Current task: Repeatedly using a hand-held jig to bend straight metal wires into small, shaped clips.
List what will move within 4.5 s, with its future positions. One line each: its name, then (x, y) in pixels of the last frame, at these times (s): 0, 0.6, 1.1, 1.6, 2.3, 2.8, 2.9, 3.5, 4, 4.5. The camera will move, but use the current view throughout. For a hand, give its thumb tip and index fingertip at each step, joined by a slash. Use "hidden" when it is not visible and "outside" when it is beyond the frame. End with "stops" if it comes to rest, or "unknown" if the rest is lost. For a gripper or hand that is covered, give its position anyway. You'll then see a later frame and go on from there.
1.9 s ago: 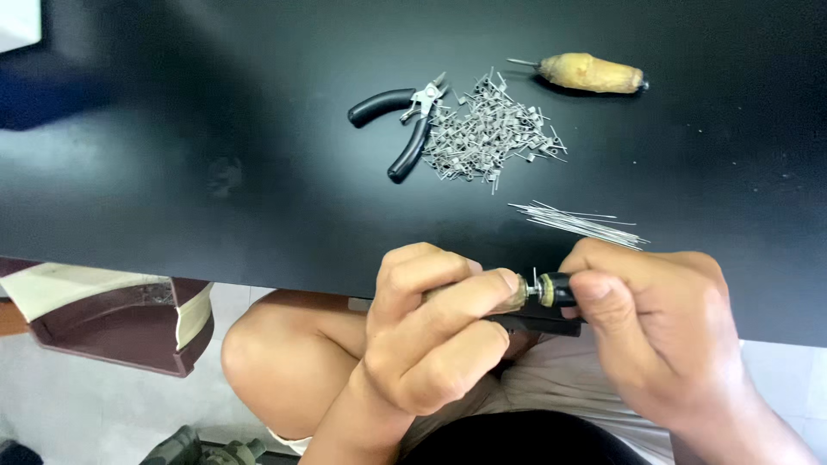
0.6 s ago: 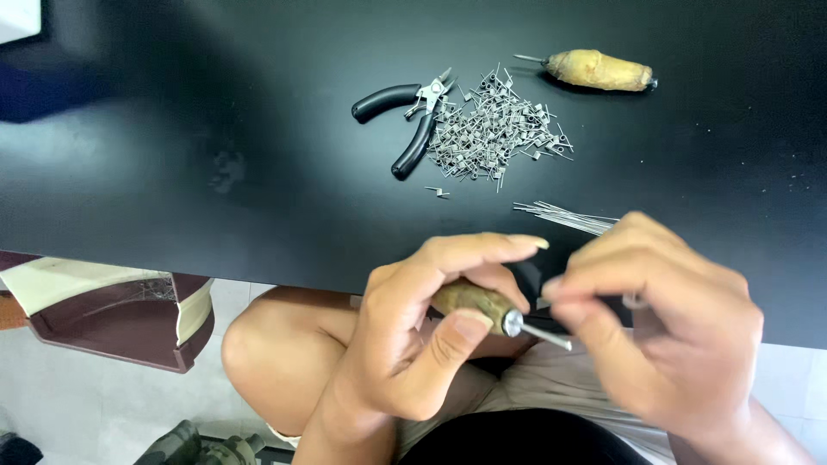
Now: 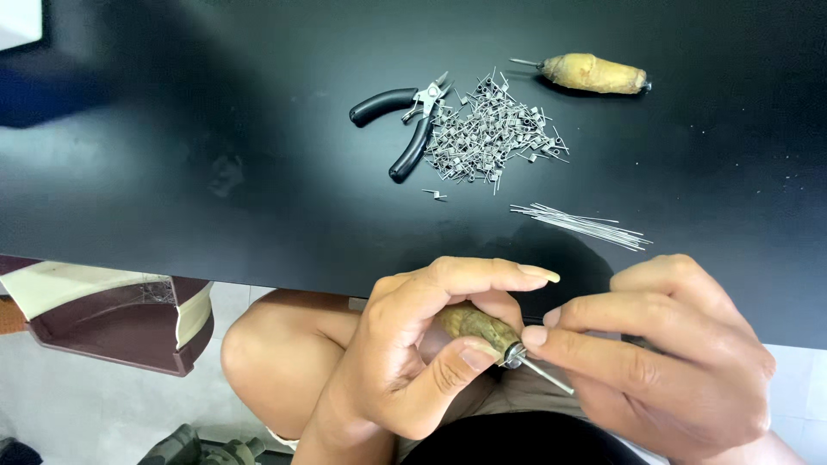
wooden-handled jig with metal rod: (483, 335) (487, 290) (485, 294) (505, 316) (497, 310) (493, 307) (511, 302) (514, 302) (508, 297) (466, 242)
black cylindrical winding tool: (599, 297) (574, 294) (584, 284) (547, 312) (550, 300) (558, 295) (556, 294) (565, 302) (564, 290) (622, 226)
thin metal wire: (519, 353) (513, 232) (512, 239) (527, 364) (519, 338) (517, 322) (531, 333) (534, 279) (532, 291) (491, 228)
left hand: (488, 340)/(536, 274) (477, 284)/(509, 257) (478, 295)/(510, 265) (497, 320)/(526, 288) (490, 285)/(531, 277) (485, 287)/(536, 271) (489, 293)/(511, 289) (498, 294)/(508, 299) (507, 295)/(501, 320) (473, 250)/(465, 223)
right hand: (541, 320)/(530, 342) (566, 294)/(560, 278) (601, 258)/(556, 279) (548, 335)/(564, 315) (577, 272)/(574, 299) (572, 294)/(568, 283) (568, 299)/(574, 280) (587, 318)/(571, 289) (578, 303)/(558, 294) (602, 236)/(602, 220)

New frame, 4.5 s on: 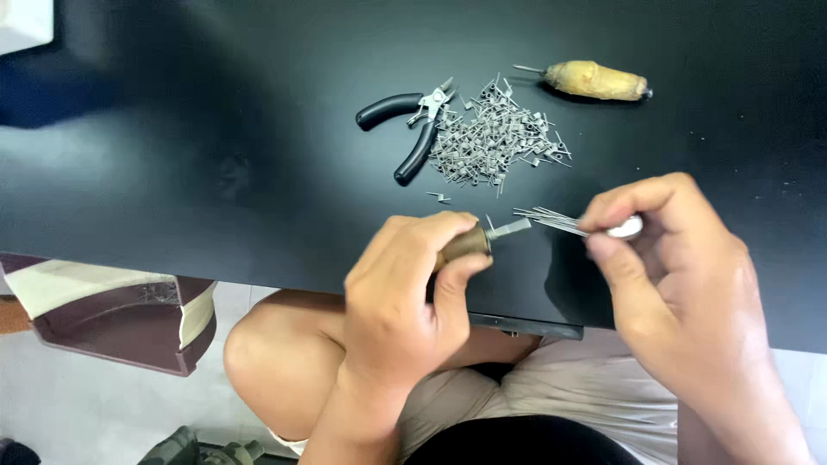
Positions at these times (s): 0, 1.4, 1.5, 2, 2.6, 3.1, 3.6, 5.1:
wooden-handled jig with metal rod: (468, 244) (480, 335) (481, 340) (481, 343) (479, 292) (483, 297) (514, 325) (482, 303)
black cylindrical winding tool: (620, 229) hidden hidden (640, 351) (598, 291) (589, 291) (559, 318) (565, 301)
thin metal wire: hidden (540, 359) (530, 361) (516, 365) (507, 231) (506, 247) (536, 364) (523, 327)
left hand: (475, 251)/(467, 226) (488, 344)/(534, 278) (485, 346)/(536, 284) (490, 351)/(539, 293) (463, 274)/(503, 260) (477, 292)/(508, 269) (495, 314)/(524, 298) (477, 298)/(538, 276)
right hand: (601, 238)/(601, 223) (549, 330)/(547, 337) (545, 320)/(543, 347) (544, 336)/(529, 349) (567, 313)/(579, 270) (592, 280)/(555, 292) (558, 354)/(576, 314) (552, 356)/(554, 256)

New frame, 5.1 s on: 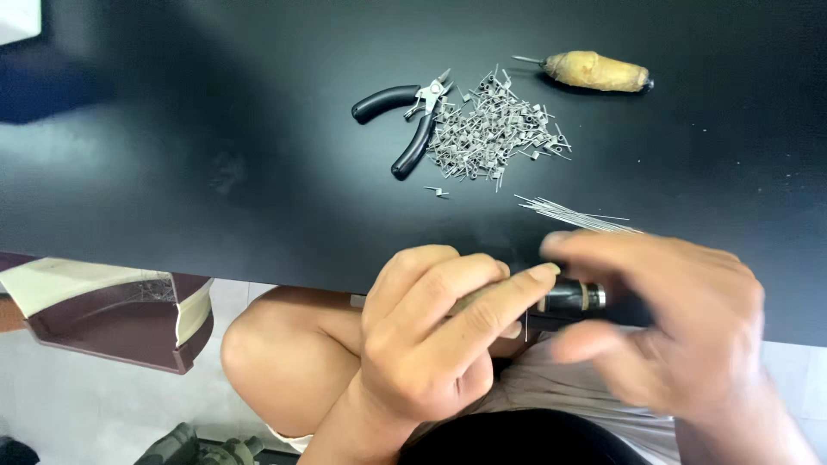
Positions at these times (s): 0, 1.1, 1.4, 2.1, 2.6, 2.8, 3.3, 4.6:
wooden-handled jig with metal rod: (485, 300) (481, 262) (479, 256) (457, 290) (482, 330) (482, 332) (486, 290) (484, 301)
black cylindrical winding tool: (569, 297) (585, 254) (596, 264) (627, 289) (611, 286) (605, 285) (590, 283) (566, 303)
thin metal wire: (526, 324) (514, 251) (510, 246) hidden hidden hidden hidden hidden
thin metal wire: hidden hidden hidden (542, 284) (520, 355) (516, 358) (515, 225) hidden
left hand: (480, 295)/(542, 272) (491, 269)/(472, 244) (486, 267)/(471, 238) (457, 294)/(499, 237) (492, 341)/(540, 273) (492, 344)/(539, 279) (468, 268)/(513, 256) (493, 302)/(542, 276)
right hand: (555, 354)/(558, 252) (590, 257)/(549, 232) (563, 224)/(589, 178) (566, 264)/(555, 278) (546, 320)/(536, 348) (541, 331)/(533, 349) (559, 301)/(578, 258) (582, 332)/(553, 260)

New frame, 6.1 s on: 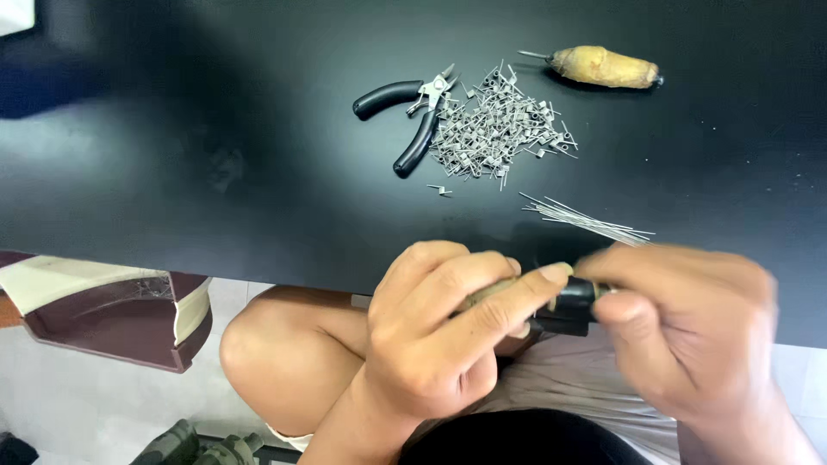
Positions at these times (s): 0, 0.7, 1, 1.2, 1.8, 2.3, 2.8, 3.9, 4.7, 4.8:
wooden-handled jig with metal rod: (488, 294) (475, 250) (426, 207) (427, 216) (480, 327) (486, 340) (485, 291) (492, 308) (510, 303) (488, 309)
black cylindrical winding tool: (576, 297) (605, 236) hidden hidden hidden (647, 352) (608, 259) (573, 306) (561, 302) (569, 306)
thin metal wire: hidden (506, 234) (441, 191) hidden hidden hidden hidden hidden hidden hidden
thin metal wire: hidden hidden hidden hidden (534, 346) (518, 367) (518, 225) (528, 354) (526, 268) (527, 269)
left hand: (497, 282)/(557, 271) (493, 260)/(483, 224) (447, 207)/(428, 199) (439, 213)/(425, 199) (488, 334)/(536, 276) (498, 351)/(550, 291) (470, 270)/(515, 259) (521, 307)/(548, 283) (498, 293)/(507, 306) (505, 290)/(557, 277)
right hand: (614, 301)/(579, 299) (608, 243)/(575, 229) (557, 217)/(580, 194) (580, 199)/(585, 223) (556, 331)/(541, 332) (528, 346)/(531, 348) (609, 284)/(611, 244) (603, 319)/(589, 316) (586, 322)/(570, 288) (609, 290)/(613, 341)

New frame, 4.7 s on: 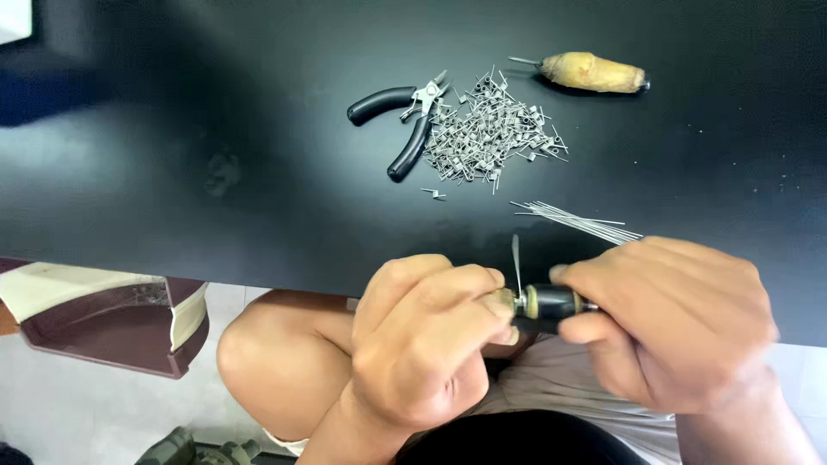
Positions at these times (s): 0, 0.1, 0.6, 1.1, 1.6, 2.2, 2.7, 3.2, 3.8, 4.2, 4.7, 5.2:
wooden-handled jig with metal rod: (501, 304) (479, 310) (481, 305) (503, 294) (420, 210) (457, 292) (480, 338) (483, 334) (489, 294) (480, 302) (515, 328) (497, 315)
black cylindrical winding tool: (552, 302) (561, 305) (563, 301) (561, 287) (592, 275) (627, 260) hidden hidden (580, 296) (585, 292) (558, 321) (570, 316)
thin metal wire: (517, 269) (518, 270) (524, 276) (530, 281) (433, 194) hidden hidden hidden hidden hidden hidden hidden
thin metal wire: hidden hidden hidden hidden hidden (542, 239) (514, 364) (523, 354) (514, 228) (511, 243) (536, 385) (522, 358)
left hand: (490, 294)/(498, 307) (496, 291)/(546, 278) (514, 296)/(548, 274) (516, 311)/(484, 328) (440, 209)/(421, 204) (458, 297)/(496, 240) (490, 344)/(540, 277) (492, 352)/(537, 285) (480, 285)/(514, 260) (476, 297)/(507, 272) (497, 311)/(529, 298) (505, 323)/(543, 287)
right hand: (576, 321)/(561, 288) (598, 290)/(605, 340) (594, 274)/(601, 337) (577, 289)/(541, 298) (550, 218)/(568, 199) (572, 236)/(550, 224) (527, 338)/(532, 354) (557, 331)/(532, 342) (578, 288)/(560, 271) (603, 287)/(558, 294) (577, 347)/(582, 321) (548, 372)/(560, 265)

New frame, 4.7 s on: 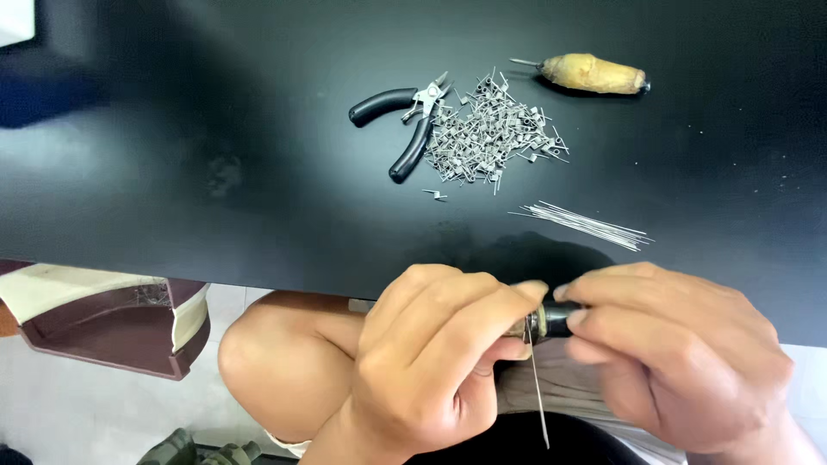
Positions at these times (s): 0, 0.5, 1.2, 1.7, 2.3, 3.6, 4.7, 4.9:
wooden-handled jig with metal rod: (517, 327) (499, 314) (508, 305) (508, 298) (502, 286) (467, 300) (486, 342) (486, 340)
black cylindrical winding tool: (560, 320) (572, 315) (557, 304) (557, 298) (551, 283) (640, 282) (633, 349) (637, 353)
thin metal wire: (538, 384) (524, 357) (533, 281) (527, 277) (527, 275) hidden hidden hidden
thin metal wire: hidden hidden hidden hidden hidden (544, 289) (515, 371) (513, 372)
left hand: (499, 309)/(530, 297) (507, 321)/(544, 286) (499, 297)/(504, 308) (497, 291)/(504, 296) (511, 277)/(494, 310) (466, 313)/(508, 258) (493, 356)/(543, 295) (496, 355)/(541, 297)
right hand: (578, 345)/(583, 320) (550, 371)/(561, 264) (571, 326)/(564, 286) (584, 321)/(564, 285) (578, 267)/(574, 328) (571, 266)/(558, 280) (553, 333)/(530, 354) (544, 339)/(532, 352)

